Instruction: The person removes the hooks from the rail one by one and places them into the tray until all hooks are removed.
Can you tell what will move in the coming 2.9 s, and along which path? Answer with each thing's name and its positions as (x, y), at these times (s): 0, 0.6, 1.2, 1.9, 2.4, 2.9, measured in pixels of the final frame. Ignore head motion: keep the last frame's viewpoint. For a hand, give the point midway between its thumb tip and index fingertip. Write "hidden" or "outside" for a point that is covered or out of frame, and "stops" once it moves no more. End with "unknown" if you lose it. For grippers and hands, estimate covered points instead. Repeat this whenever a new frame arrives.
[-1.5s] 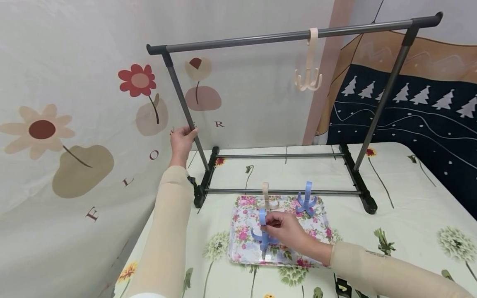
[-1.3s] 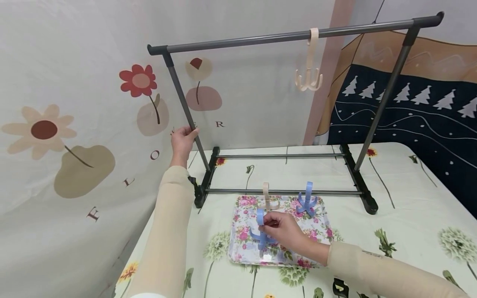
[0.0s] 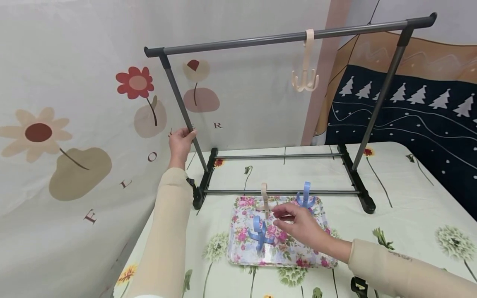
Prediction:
right hand: (267, 218) (281, 171) (304, 112) (311, 69) (308, 55) (302, 53)

